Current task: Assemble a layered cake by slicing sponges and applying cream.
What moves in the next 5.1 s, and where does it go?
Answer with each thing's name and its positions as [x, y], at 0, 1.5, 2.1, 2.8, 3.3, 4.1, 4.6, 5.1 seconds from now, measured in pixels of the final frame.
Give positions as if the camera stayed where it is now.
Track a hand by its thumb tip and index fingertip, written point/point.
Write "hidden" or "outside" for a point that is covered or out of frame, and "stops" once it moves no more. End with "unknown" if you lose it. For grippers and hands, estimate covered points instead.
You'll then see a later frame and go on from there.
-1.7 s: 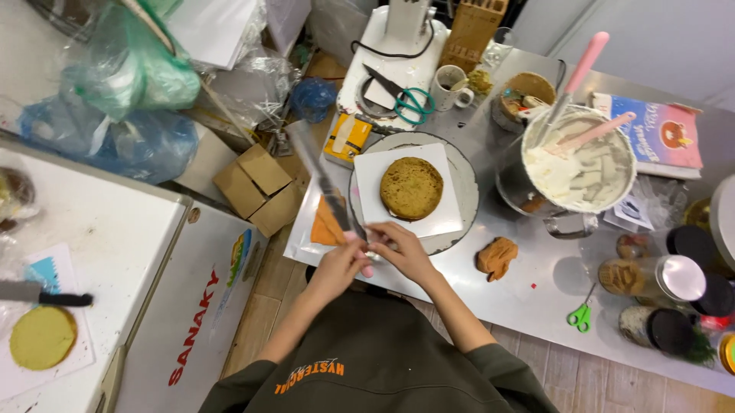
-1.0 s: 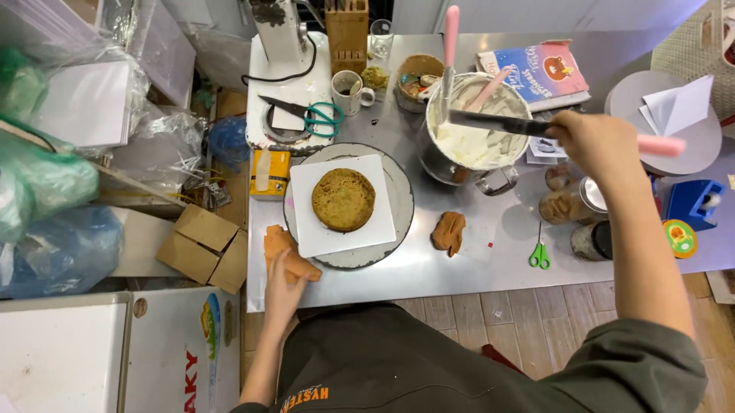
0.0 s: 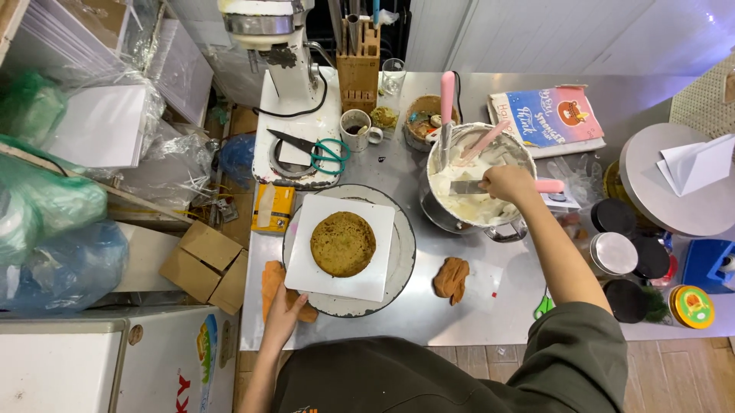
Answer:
long metal icing spatula with pink handle: [496, 187] [441, 262] [495, 186] [494, 199] [421, 267] [395, 269] [392, 289] [478, 227]
square white cake board: [341, 248] [341, 256] [334, 250] [337, 253] [337, 256] [334, 263] [332, 262] [331, 257]
golden-brown sponge layer: [342, 243] [344, 253] [336, 247] [341, 248] [339, 253] [336, 260] [333, 260] [330, 254]
left hand: [307, 293]/[293, 274] [304, 280]/[301, 268] [298, 278]/[295, 267] [300, 278]/[291, 269] [301, 278]/[299, 268] [304, 285]/[302, 276] [310, 290]/[307, 287] [319, 293]/[314, 286]
right hand: [482, 187]/[487, 188] [453, 280]/[435, 263] [502, 186]/[501, 184] [507, 222]/[500, 196] [436, 278]/[417, 264] [410, 285]/[402, 270] [403, 297]/[393, 287] [467, 256]/[470, 235]

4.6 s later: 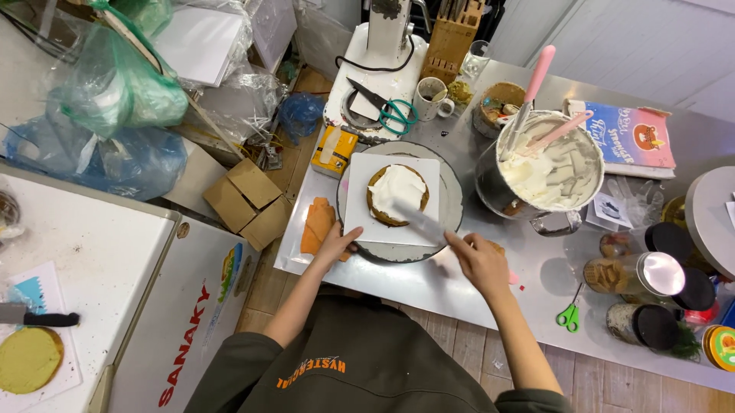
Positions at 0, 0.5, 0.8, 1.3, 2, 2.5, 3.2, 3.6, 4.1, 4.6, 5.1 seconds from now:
long metal icing spatula with pink handle: [446, 236] [542, 197] [535, 258] [530, 215] [376, 273] [252, 355] [264, 338] [298, 320] [430, 256] [462, 261] [461, 252]
round gray cake turntable: [400, 202] [401, 193] [397, 190] [396, 187] [415, 195] stops
square white cake board: [393, 200] [393, 195] [391, 190] [392, 187] [409, 198] stops
golden-brown sponge layer: [397, 195] [397, 189] [396, 183] [398, 182] [411, 213] [411, 213] [411, 213] [411, 213] [411, 213] [411, 213] hidden
yellow-green sponge layer: [30, 359] [30, 359] [30, 359] [30, 359] [30, 359] [66, 392] [50, 397] [100, 350] [307, 211] [409, 175] [411, 175]
left hand: [361, 228]/[355, 227] [367, 232]/[361, 229] [366, 230]/[362, 229] [370, 231]/[366, 232] [343, 279]/[349, 279] [148, 358]/[101, 363] [69, 391]/[58, 391] [59, 372]/[67, 366] [276, 215]/[277, 199] [397, 155]/[398, 143] [401, 155]/[401, 139]
right hand: [454, 246]/[447, 234] [523, 224]/[532, 204] [527, 290]/[534, 268] [528, 230]/[521, 238] [372, 295]/[379, 296] [261, 373]/[275, 363] [267, 357]/[278, 351] [300, 338]/[309, 335] [412, 276]/[416, 279] [439, 272]/[440, 277] [442, 262]/[443, 267]

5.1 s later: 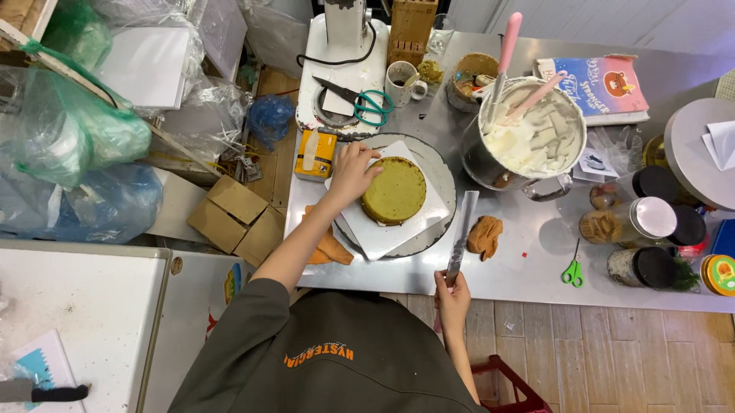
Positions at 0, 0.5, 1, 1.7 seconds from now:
left hand: [381, 171]/[378, 155] [411, 210]/[415, 172] [403, 181]/[408, 158] [318, 254]/[319, 236]
right hand: [437, 273]/[439, 277] [433, 271]/[434, 275] [440, 273]/[442, 277] [441, 285]/[456, 268]

